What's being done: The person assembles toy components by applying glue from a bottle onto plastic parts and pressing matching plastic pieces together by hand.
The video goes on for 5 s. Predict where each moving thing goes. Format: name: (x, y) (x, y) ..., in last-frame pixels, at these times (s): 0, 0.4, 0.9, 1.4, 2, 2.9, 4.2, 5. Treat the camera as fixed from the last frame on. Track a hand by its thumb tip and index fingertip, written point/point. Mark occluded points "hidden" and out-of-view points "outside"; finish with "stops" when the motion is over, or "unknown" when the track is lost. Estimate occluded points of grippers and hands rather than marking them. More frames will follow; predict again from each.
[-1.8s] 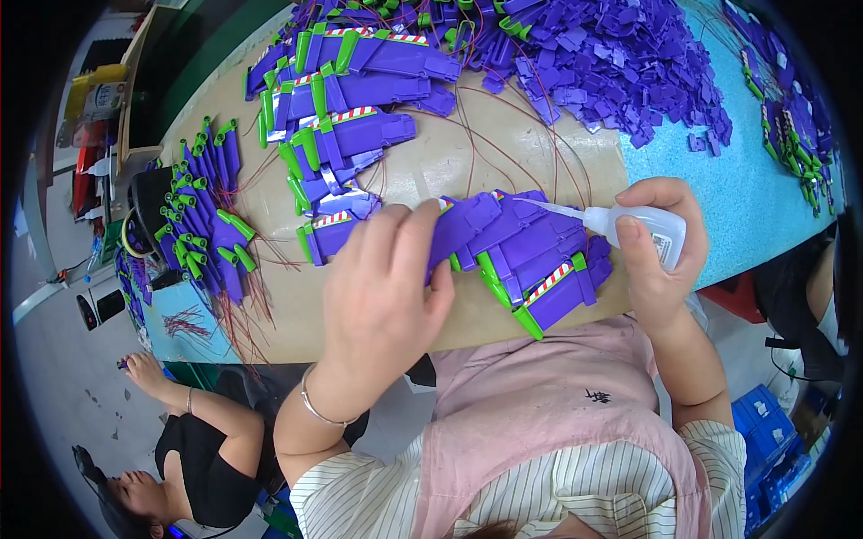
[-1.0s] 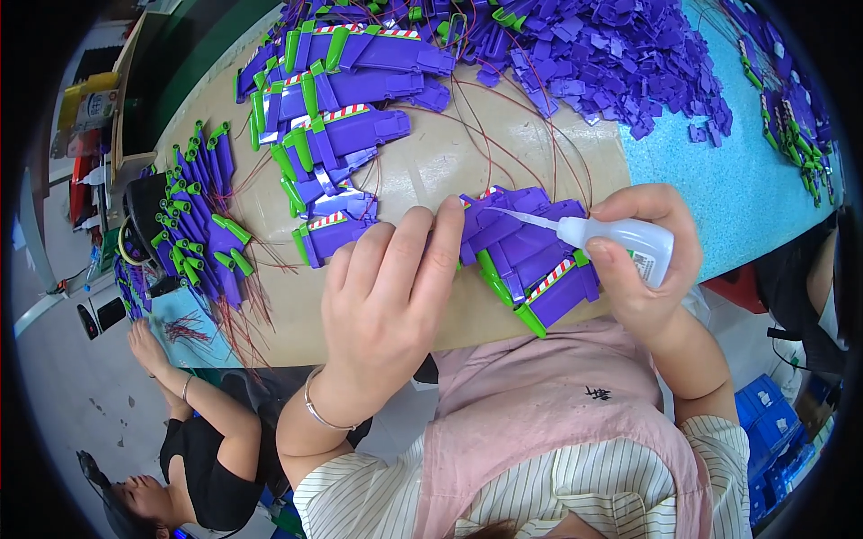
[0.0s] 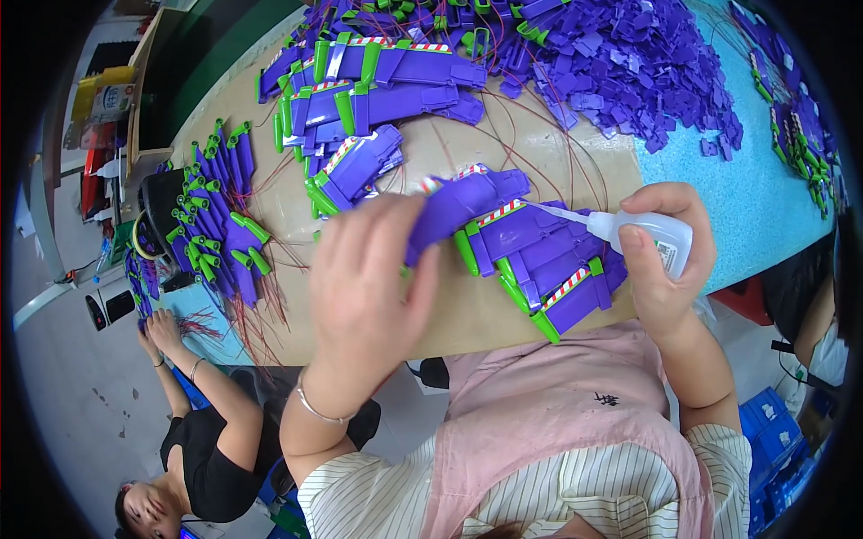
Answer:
clear glue bottle: (650, 240) (628, 261) (639, 252) (656, 243) (641, 229) (612, 248) (623, 264) (660, 253)
purple toy wing with green tip: (442, 216) (469, 231) (485, 232) (493, 208) (493, 208) hidden hidden hidden
purple toy wing with green tip: (423, 67) (423, 67) (423, 67) (423, 67) (433, 219) (453, 231) hidden hidden
purple toy wing with green tip: hidden hidden hidden hidden (406, 107) (406, 107) (451, 233) (474, 234)
left hand: (418, 244)/(415, 195) (450, 265)/(458, 215) (446, 265)/(466, 218) (446, 163)/(445, 129) (418, 241)/(412, 195) (425, 253)/(443, 212) (429, 266)/(442, 214) (448, 265)/(471, 212)
right hand: (610, 229)/(630, 201) (580, 258)/(602, 228) (585, 251)/(610, 218) (611, 236)/(634, 209) (594, 220)/(616, 190) (550, 252)/(577, 215) (571, 264)/(593, 230) (611, 251)/(636, 218)

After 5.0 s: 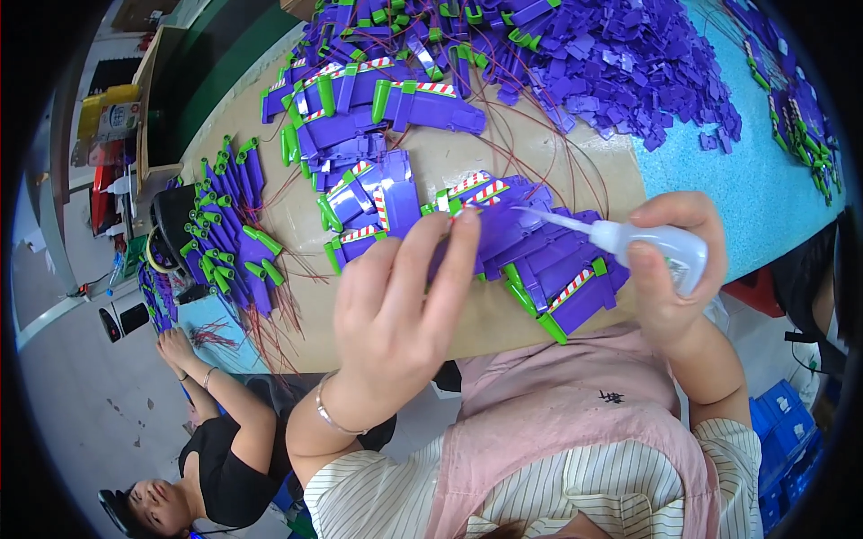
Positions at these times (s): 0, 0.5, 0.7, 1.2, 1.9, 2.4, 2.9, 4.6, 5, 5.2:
clear glue bottle: (658, 251) (653, 252) (652, 248) (619, 257) (629, 250) (651, 253) (638, 249) (651, 244) (610, 254) (616, 248)
purple toy wing with green tip: (475, 240) (526, 266) (526, 266) (526, 266) (526, 266) (526, 266) (526, 266) hidden hidden hidden
purple toy wing with green tip: (395, 195) (391, 204) (383, 211) (455, 240) (470, 241) (496, 225) hidden hidden hidden hidden
purple toy wing with green tip: (427, 109) (427, 109) (427, 109) (427, 109) (427, 109) (436, 110) (449, 239) hidden hidden hidden
purple toy wing with green tip: hidden hidden hidden (362, 193) (362, 193) (362, 193) (362, 193) (396, 241) (444, 235) (445, 236)
left hand: (453, 271)/(472, 219) (405, 221)/(369, 198) (394, 232)/(363, 203) (447, 263)/(441, 211) (443, 266)/(458, 211) (426, 135)/(427, 95) (433, 270)/(437, 216) (393, 261)/(377, 210) (425, 270)/(438, 215) (425, 272)/(439, 218)
right hand: (610, 251)/(633, 217) (611, 243)/(631, 214) (608, 240)/(628, 212) (568, 258)/(588, 226) (575, 254)/(598, 219) (606, 248)/(628, 216) (589, 249)/(610, 216) (609, 238)/(629, 210) (558, 255)/(577, 224) (559, 252)/(581, 219)

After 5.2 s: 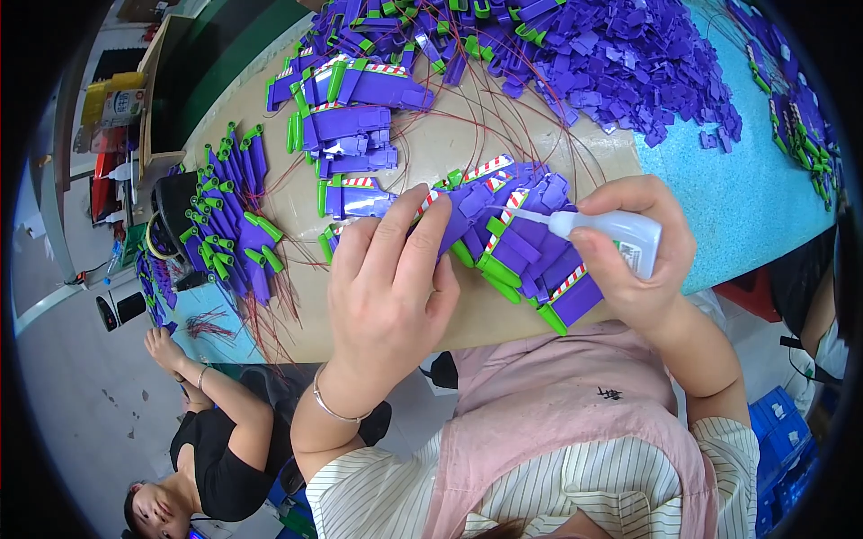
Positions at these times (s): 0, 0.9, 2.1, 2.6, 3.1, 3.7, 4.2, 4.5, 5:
clear glue bottle: (616, 237) (657, 231) (660, 216) (632, 243) (649, 235) (667, 229) (665, 230) (645, 248) (655, 246)
purple toy wing with green tip: (448, 222) (498, 223) hidden hidden hidden hidden hidden hidden hidden
purple toy wing with green tip: (337, 240) (370, 243) (498, 213) hidden hidden hidden hidden hidden hidden
purple toy wing with green tip: (357, 199) (357, 199) (355, 254) (459, 224) (476, 226) (508, 231) hidden hidden hidden
purple toy wing with green tip: hidden hidden (338, 204) (338, 204) (338, 204) (339, 211) (442, 228) (464, 227) (469, 224)
left hand: (426, 259)/(442, 204) (394, 259)/(381, 219) (374, 274)/(338, 238) (446, 254)/(439, 197) (431, 251)/(461, 196) (373, 219)/(353, 190) (426, 257)/(420, 210) (439, 262)/(446, 208) (430, 260)/(455, 211)
right hand: (560, 240)/(582, 208) (622, 221)/(638, 194) (626, 200)/(640, 179) (584, 241)/(601, 207) (594, 234)/(618, 199) (629, 220)/(646, 194) (622, 223)/(641, 195) (593, 246)/(615, 214) (590, 248)/(617, 209)

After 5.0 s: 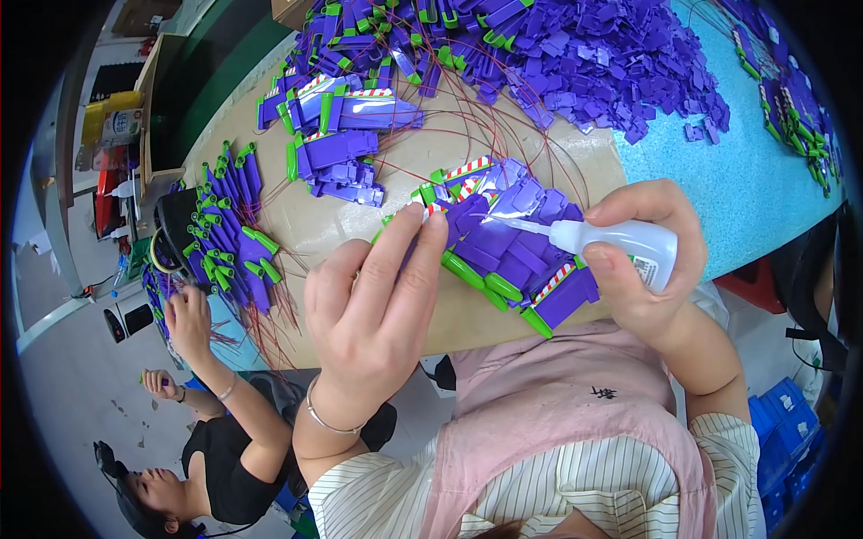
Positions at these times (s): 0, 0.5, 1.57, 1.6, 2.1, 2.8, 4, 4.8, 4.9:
clear glue bottle: (628, 248) (671, 233) (614, 217) (611, 218) (620, 221) (632, 207) (607, 223) (601, 223) (595, 222)
purple toy wing with green tip: (442, 236) (483, 257) (514, 247) (514, 247) (514, 247) hidden hidden hidden hidden
purple toy wing with green tip: (333, 150) (333, 150) (430, 222) (431, 222) (437, 222) (464, 212) (488, 218) hidden hidden
purple toy wing with green tip: hidden hidden (311, 214) (311, 214) (311, 214) (311, 214) (441, 239) (452, 235) (451, 233)
left hand: (412, 270)/(430, 223) (500, 281)/(499, 227) (417, 260)/(412, 217) (417, 260)/(412, 217) (410, 264)/(422, 216) (471, 266)/(456, 202) (446, 263)/(439, 215) (443, 263)/(449, 217) (442, 262)/(449, 217)
right hand: (563, 253)/(587, 213) (630, 231)/(650, 196) (566, 212)/(584, 180) (561, 219)/(580, 185) (561, 227)/(581, 190) (599, 195)/(612, 172) (563, 220)/(579, 196) (548, 225)/(566, 195) (542, 226)/(560, 194)

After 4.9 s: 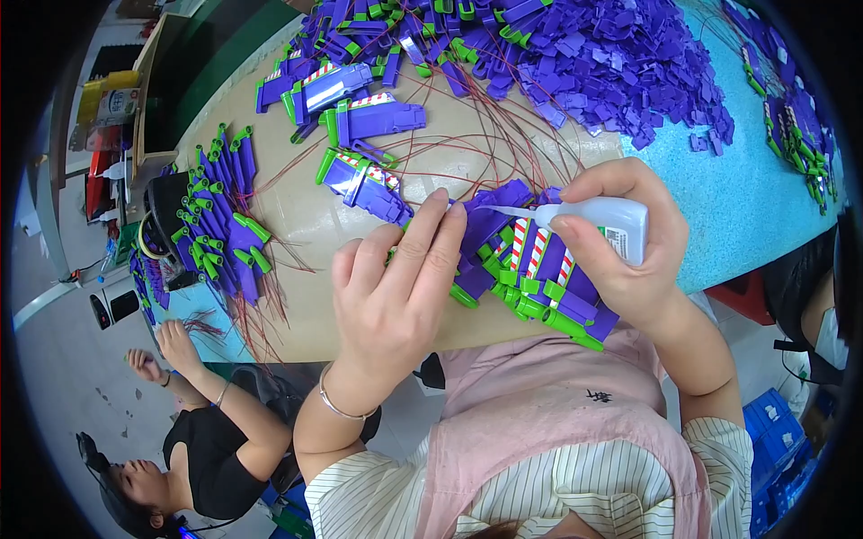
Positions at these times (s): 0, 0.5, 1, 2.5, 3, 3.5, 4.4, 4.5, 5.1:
clear glue bottle: (603, 225) (644, 215) (635, 211) (641, 255) (659, 247) (667, 234) (616, 227) (607, 237) (608, 228)
purple toy wing with green tip: (360, 182) (372, 198) (347, 205) (478, 240) (479, 240) (479, 228) (492, 220) stops
purple toy wing with green tip: hidden hidden hidden (348, 211) (348, 211) (348, 211) (442, 237) stops
left hand: (441, 258)/(451, 212) (378, 223)/(394, 177) (346, 223)/(323, 188) (457, 273)/(460, 223) (450, 271)/(471, 229) (476, 271)/(478, 219) (432, 271)/(424, 225) (427, 271)/(425, 225) (422, 268)/(433, 225)
right hand: (549, 226)/(569, 194) (607, 199)/(620, 180) (595, 196)/(607, 180) (594, 253)/(612, 224) (609, 244)/(627, 211) (628, 221)/(642, 197) (573, 223)/(588, 193) (560, 235)/(575, 205) (555, 230)/(576, 196)

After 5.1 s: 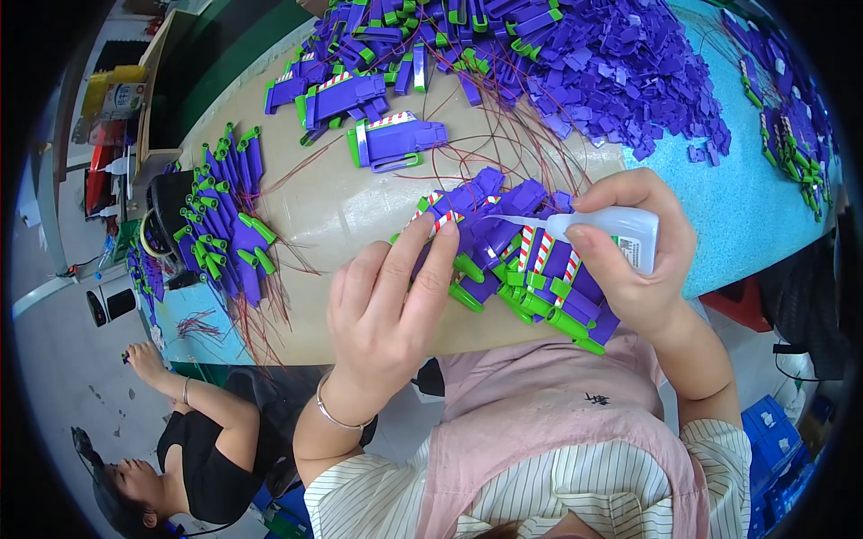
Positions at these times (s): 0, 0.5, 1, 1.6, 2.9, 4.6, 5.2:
clear glue bottle: (614, 233) (644, 224) (635, 221) (642, 222) (642, 228) (592, 227) (618, 221)
purple toy wing with green tip: (456, 243) (456, 212) (456, 212) hidden hidden hidden hidden
purple toy wing with green tip: (398, 140) (402, 137) (374, 155) (420, 222) (459, 224) hidden hidden
purple toy wing with green tip: (343, 98) (343, 98) (343, 98) (343, 98) (343, 98) (435, 233) (443, 232)
narrow purple piece with green tip: (396, 163) (396, 163) (412, 161) (411, 187) stops
left hand: (430, 271)/(445, 228) (386, 186)/(394, 152) (362, 196)/(359, 145) (396, 277)/(397, 221) (415, 280)/(438, 227) (428, 266)/(428, 216) (417, 264)/(428, 216)
right hand: (564, 234)/(583, 202) (606, 212)/(621, 191) (600, 209)/(614, 190) (601, 208)/(616, 189) (597, 220)/(614, 194) (543, 229)/(562, 204) (563, 211)/(584, 187)

